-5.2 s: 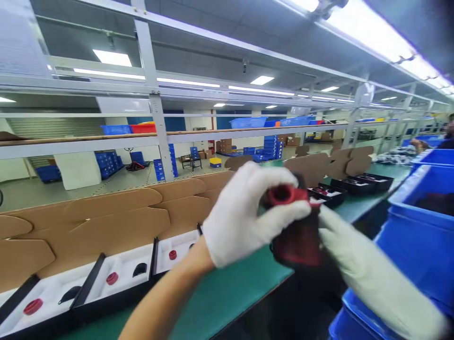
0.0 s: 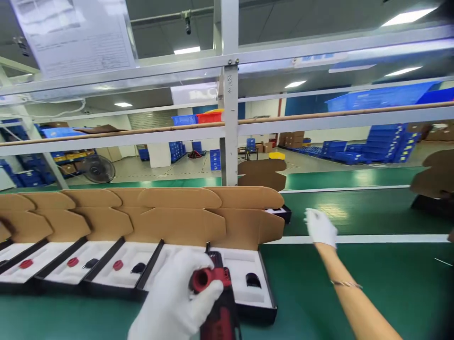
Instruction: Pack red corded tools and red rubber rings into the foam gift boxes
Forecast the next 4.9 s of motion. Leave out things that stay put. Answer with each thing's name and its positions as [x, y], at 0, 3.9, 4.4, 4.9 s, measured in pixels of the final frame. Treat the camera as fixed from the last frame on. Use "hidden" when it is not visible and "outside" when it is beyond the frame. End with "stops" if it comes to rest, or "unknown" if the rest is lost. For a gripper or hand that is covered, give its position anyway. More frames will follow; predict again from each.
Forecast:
red and black corded tool: [216, 300] hidden [392, 273] hidden

